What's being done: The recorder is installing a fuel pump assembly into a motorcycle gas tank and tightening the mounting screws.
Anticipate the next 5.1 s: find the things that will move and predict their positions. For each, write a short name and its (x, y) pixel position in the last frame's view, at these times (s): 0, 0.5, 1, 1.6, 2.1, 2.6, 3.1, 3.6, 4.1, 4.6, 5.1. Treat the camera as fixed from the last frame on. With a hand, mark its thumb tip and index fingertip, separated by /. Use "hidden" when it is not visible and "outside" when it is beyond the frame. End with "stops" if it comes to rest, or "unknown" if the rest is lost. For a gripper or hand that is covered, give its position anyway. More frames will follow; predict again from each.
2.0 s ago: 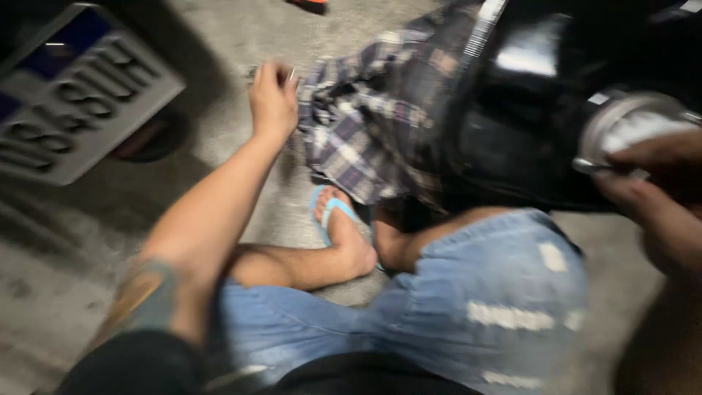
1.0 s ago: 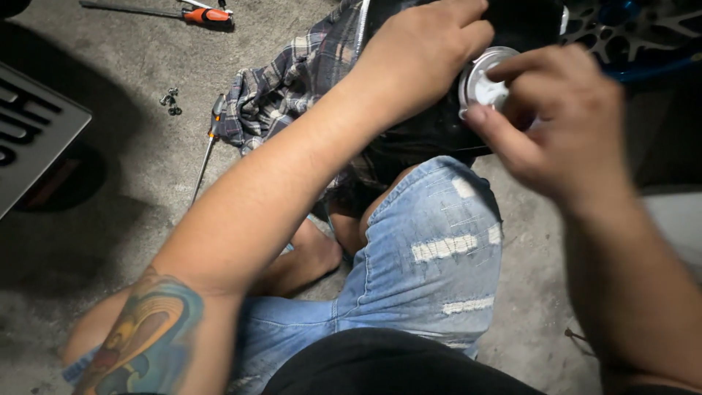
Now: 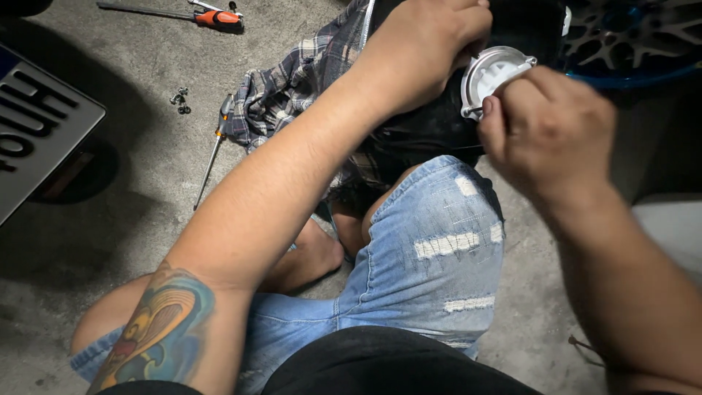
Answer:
silver hex key: hidden (500, 96) (519, 33) (512, 25) (506, 26) (514, 16) (514, 14) (512, 17) (512, 19) (509, 25) (519, 21)
small silver screw: hidden hidden (487, 27) (474, 20) (479, 22) (484, 24) (490, 26) (489, 33) (486, 32) (485, 38) (479, 45)
left hand: (468, 47)/(475, 39) (472, 48)/(483, 30) (483, 34)/(484, 13) (467, 27)/(471, 2) (463, 39)/(472, 15) (468, 25)/(472, 10) (459, 34)/(471, 17) (465, 38)/(474, 23) (461, 41)/(478, 27) (465, 42)/(475, 31) (477, 47)/(472, 35)
right hand: (487, 98)/(502, 94) (491, 93)/(512, 88) (537, 36)/(573, 20) (534, 29)/(555, 5) (534, 32)/(547, 20) (541, 23)/(547, 15) (537, 26)/(536, 23) (540, 22)/(540, 24) (534, 20)/(525, 20) (533, 26)/(521, 21) (513, 24)/(512, 24)

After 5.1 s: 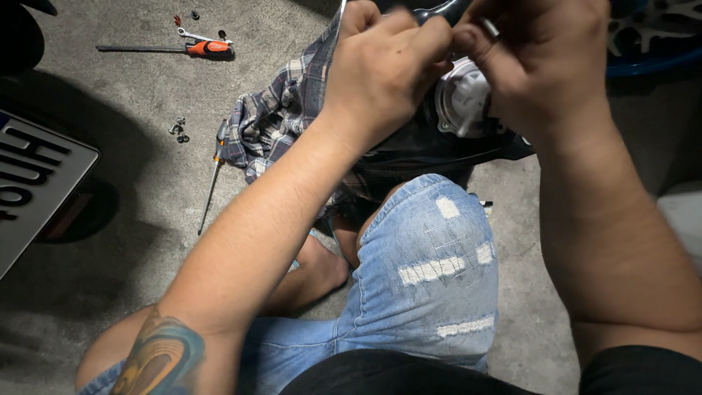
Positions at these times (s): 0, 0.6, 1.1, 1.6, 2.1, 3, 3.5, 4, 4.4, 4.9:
silver hex key: (483, 26) (475, 46) (470, 60) (462, 59) hidden hidden (487, 38) (495, 51) (491, 61) (485, 37)
left hand: (443, 56)/(434, 46) (426, 49)/(425, 37) (429, 66)/(425, 48) (424, 64)/(444, 20) (438, 62)/(476, 31) (439, 62)/(482, 31) (441, 65)/(477, 36) (439, 69)/(482, 41) (442, 70)/(479, 45) (435, 68)/(479, 43)
right hand: (476, 29)/(475, 30) (466, 44)/(472, 44) (458, 61)/(462, 46) (449, 62)/(465, 52) (484, 53)/(477, 48) (464, 55)/(475, 52) (463, 67)/(464, 53) (467, 61)/(478, 52) (460, 58)/(475, 50) (469, 58)/(469, 45)

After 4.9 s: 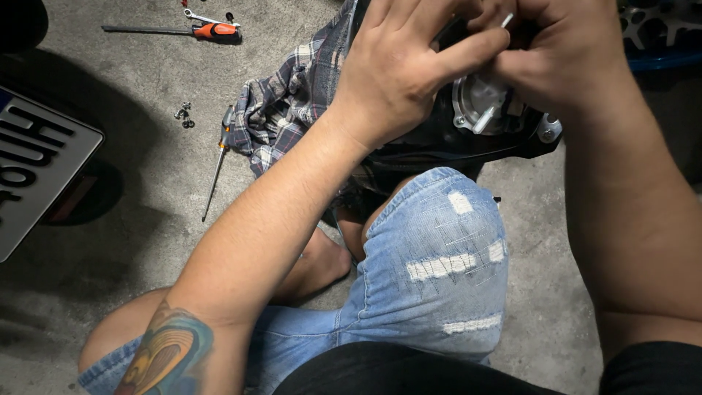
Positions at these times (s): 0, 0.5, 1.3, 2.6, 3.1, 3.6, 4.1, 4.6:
black motorcycle gas tank: (450, 88) (450, 88) (450, 88) (450, 88) (450, 88) (450, 88) (456, 54) (472, 38)
white fuel pump with metal ring: (487, 99) (487, 99) (487, 99) (487, 99) (487, 99) (487, 99) (513, 81) (499, 61)
silver hex key: (506, 23) (480, 44) hidden hidden hidden outside hidden hidden
small silver screw: hidden hidden (378, 111) (339, 90) (357, 99) (339, 69) hidden hidden
left hand: (452, 57)/(502, 30) (434, 35)/outside outside (269, 22)/(267, 6) (297, 15)/outside (309, 24)/(313, 6) (331, 37)/(336, 33) outside
right hand: (487, 45)/(489, 31) (467, 50)/(487, 45) (412, 124)/(385, 109) (364, 105)/(368, 99) (401, 93)/(389, 82) (532, 11)/outside (608, 23)/(599, 36) (566, 27)/(601, 23)

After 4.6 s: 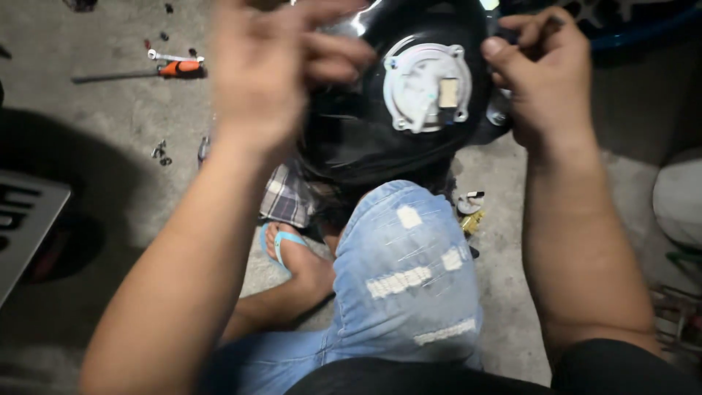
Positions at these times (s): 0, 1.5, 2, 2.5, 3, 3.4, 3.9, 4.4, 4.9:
black motorcycle gas tank: (395, 71) (380, 80) (373, 82) stops
silver hex key: hidden (506, 114) (471, 110) (486, 109) (501, 105) (499, 98) (499, 76) (479, 87) (479, 107)
small silver screw: hidden (463, 113) (440, 117) (444, 114) stops
left hand: (297, 15)/(314, 5) (438, 91)/(468, 8) (433, 112)/outside unknown
right hand: (490, 45)/(522, 38) (469, 110)/(497, 105) (445, 116)/(472, 105) (452, 111)/(463, 106) (456, 112)/(471, 105) (455, 112)/(471, 102) (513, 90)/(492, 80) (465, 98)/(463, 77) (454, 113)/(457, 96)

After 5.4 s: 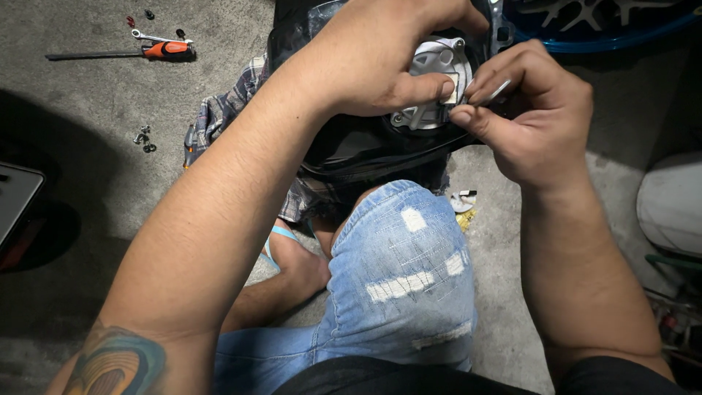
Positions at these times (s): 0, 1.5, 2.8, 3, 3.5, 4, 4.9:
silver hex key: (491, 95) (488, 118) (478, 100) (476, 97) (473, 102) (470, 106) (478, 113)
left hand: (449, 88)/(479, 20) (446, 95)/(482, 26) (441, 101)/(479, 37) (440, 98)/(476, 36) (442, 96)/(477, 37) (442, 98)/(477, 34) (442, 98)/(480, 29)
right hand: (455, 111)/(484, 101) (470, 134)/(486, 100) (465, 94)/(492, 102) (480, 94)/(496, 97) (471, 103)/(489, 83) (482, 71)/(491, 85) (492, 134)/(487, 104)

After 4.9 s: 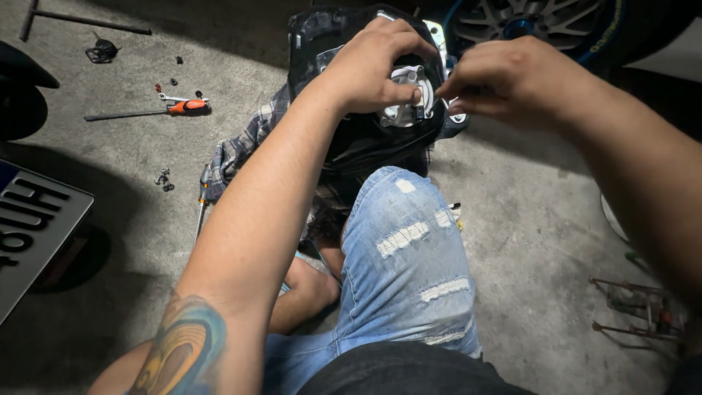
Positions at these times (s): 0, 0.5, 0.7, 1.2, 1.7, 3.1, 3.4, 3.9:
silver hex key: (441, 103) (440, 102) (439, 101) (442, 100) (446, 98) (439, 84) (437, 71) (432, 50)
left hand: (415, 100)/(431, 52) (416, 98)/(425, 56) (417, 95)/(419, 61) (416, 93)/(420, 58) (417, 92)/(420, 57) (416, 91)/(420, 55) (417, 93)/(415, 57) (414, 94)/(413, 59)
right hand: (453, 116)/(446, 96) (440, 107)/(446, 92) (445, 80)/(451, 82) (442, 99)/(462, 90) (462, 110)/(438, 88) (470, 76)/(445, 72) (444, 99)/(470, 88) (456, 47)/(452, 29)

